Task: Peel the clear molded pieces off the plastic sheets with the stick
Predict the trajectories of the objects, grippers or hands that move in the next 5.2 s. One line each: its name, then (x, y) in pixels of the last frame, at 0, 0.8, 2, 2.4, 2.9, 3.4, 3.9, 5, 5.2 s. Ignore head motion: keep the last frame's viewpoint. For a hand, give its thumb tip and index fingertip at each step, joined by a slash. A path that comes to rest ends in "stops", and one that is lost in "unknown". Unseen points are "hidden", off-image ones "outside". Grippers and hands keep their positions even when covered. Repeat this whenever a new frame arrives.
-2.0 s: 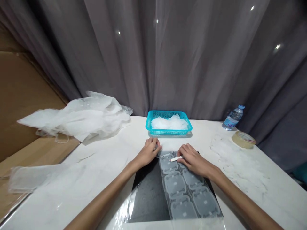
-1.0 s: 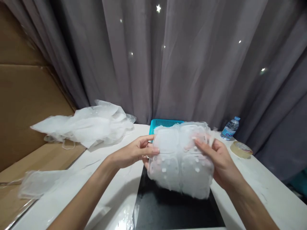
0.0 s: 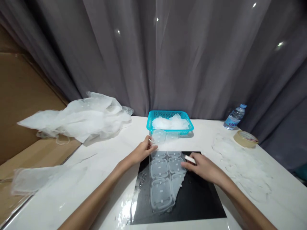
white stick tool: (190, 159) hidden (206, 208) (210, 216) (211, 216) (205, 212) (213, 227) (205, 229) (202, 228)
left hand: (159, 145)/(154, 142) (161, 151)/(159, 141) (175, 204)/(181, 181) (175, 204)/(181, 181) (176, 203)/(181, 179) (176, 205)/(183, 180) (177, 205)/(183, 178) (177, 205)/(183, 174) (177, 204)/(183, 174)
right hand: (180, 162)/(189, 164) (198, 161)/(193, 170) (186, 208)/(182, 210) (189, 209)/(184, 210) (187, 209)/(184, 209) (185, 210)/(183, 207) (188, 207)/(186, 210) (184, 213)/(178, 198) (182, 211)/(177, 198)

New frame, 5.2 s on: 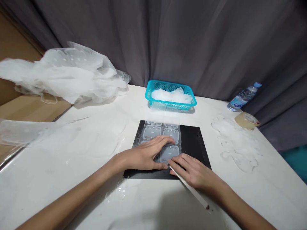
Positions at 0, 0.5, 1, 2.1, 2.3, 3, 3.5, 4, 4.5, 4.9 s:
white stick tool: (189, 187) (192, 179) (204, 137) (214, 136) (212, 137) (213, 154) (210, 153) (212, 155) (217, 163) (216, 164)
clear molded piece: (169, 154) (169, 155) (178, 134) (180, 142) (176, 147) (176, 144) (178, 143) (177, 141) (179, 156) (179, 158)
left hand: (167, 168)/(176, 144) (167, 170)/(176, 139) (168, 169)/(170, 129) (170, 148)/(172, 129) (174, 148)/(177, 146) (175, 153)/(180, 143) (171, 151)/(179, 145) (169, 147)/(172, 149) (172, 150)/(170, 153) (174, 153)/(170, 155)
right hand: (172, 173)/(168, 163) (173, 166)/(170, 166) (187, 132)/(184, 133) (193, 133)/(189, 136) (192, 132)/(185, 131) (187, 140)/(187, 144) (186, 138)/(186, 143) (190, 139)/(189, 144) (190, 148)/(188, 151) (189, 149)/(186, 150)

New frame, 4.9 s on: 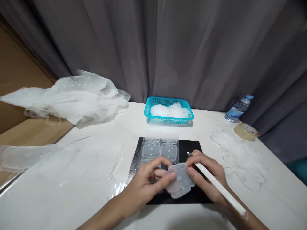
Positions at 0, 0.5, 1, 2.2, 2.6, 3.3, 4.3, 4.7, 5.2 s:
white stick tool: (219, 186) (220, 188) (215, 193) (211, 190) (208, 191) (211, 194) (209, 192) (210, 196) (200, 188)
clear molded piece: (179, 180) (178, 179) (177, 181) (175, 171) (171, 172) (176, 174) (176, 174) (174, 171) (175, 166)
left hand: (175, 174)/(171, 176) (172, 168)/(168, 174) (176, 174)/(175, 171) (165, 173)/(172, 172) (169, 174)/(169, 174) (166, 173)/(173, 171) (164, 168)/(167, 171) (169, 176)/(175, 172) (166, 168)/(168, 156)
right hand: (190, 169)/(187, 171) (188, 173)/(186, 172) (183, 173)/(180, 172) (181, 175)/(180, 164) (182, 169)/(180, 168) (185, 175)/(182, 169) (183, 175)/(184, 167) (187, 174)/(185, 172) (183, 164)/(181, 165)

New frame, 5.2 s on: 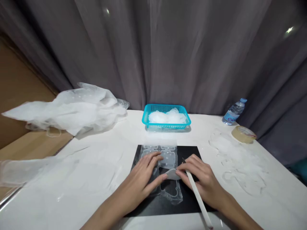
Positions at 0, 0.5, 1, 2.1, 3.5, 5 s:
clear molded plastic sheet: (161, 166) (161, 166) (161, 166) (160, 168) (159, 175) (159, 178)
white stick tool: (198, 195) (174, 127) (187, 190) (193, 179) (196, 198) (184, 214)
clear molded piece: (173, 174) (168, 113) hidden hidden hidden hidden
left hand: (164, 176)/(166, 164) (154, 181)/(155, 164) (160, 181)/(159, 164) (171, 187)/(164, 168) (169, 183)/(170, 161) (155, 158)/(151, 159)
right hand: (180, 172)/(179, 173) (170, 116)/(170, 117) (172, 176)/(172, 169) (175, 183)/(176, 184) (176, 191)/(174, 190) (182, 195)/(183, 199)

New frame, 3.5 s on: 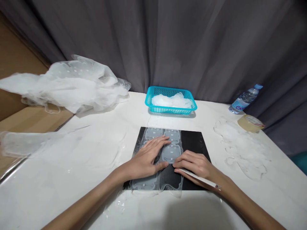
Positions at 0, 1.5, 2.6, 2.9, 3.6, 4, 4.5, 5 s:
clear molded plastic sheet: (161, 155) (160, 158) (170, 167) (171, 164) (171, 166) (173, 164) stops
white stick tool: (198, 178) (183, 191) (209, 149) (198, 153) (205, 150) (206, 152) (203, 153) (206, 158)
left hand: (170, 163)/(172, 143) (157, 139)/(152, 141) (166, 152)/(156, 148) (152, 207)/(154, 159) (175, 152)/(171, 141) (180, 152)/(179, 137) stops
right hand: (177, 170)/(175, 169) (182, 174)/(183, 178) (204, 144)/(193, 150) (188, 149)/(183, 144) (191, 138)/(187, 141) (188, 149)/(187, 149) (186, 152)/(186, 153) (190, 153)/(187, 155)

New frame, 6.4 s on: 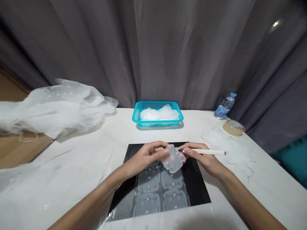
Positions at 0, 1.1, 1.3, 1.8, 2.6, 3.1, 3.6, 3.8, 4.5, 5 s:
white stick tool: (204, 151) (209, 161) (207, 166) (205, 174) (205, 178) (203, 179) (201, 177) (201, 177) (196, 166) (195, 168)
clear molded piece: (173, 159) (175, 151) (171, 158) (171, 152) (173, 157) (169, 160) (171, 159) (170, 157) (158, 123) hidden
left hand: (170, 150)/(173, 149) (172, 153)/(177, 151) (172, 147)/(172, 154) (170, 147)/(165, 151) (168, 156)/(166, 158) (169, 158)/(161, 163) (167, 157)/(167, 160) (164, 156)/(168, 159) (155, 126)/(157, 125) (146, 150)/(147, 143)
right hand: (184, 148)/(177, 151) (186, 147)/(185, 155) (184, 151)/(184, 161) (177, 160)/(179, 162) (180, 162)/(181, 166) (181, 159)/(182, 164) (180, 159)/(178, 159) (180, 158)/(177, 158) (185, 146)/(180, 148) (180, 149)/(174, 149)

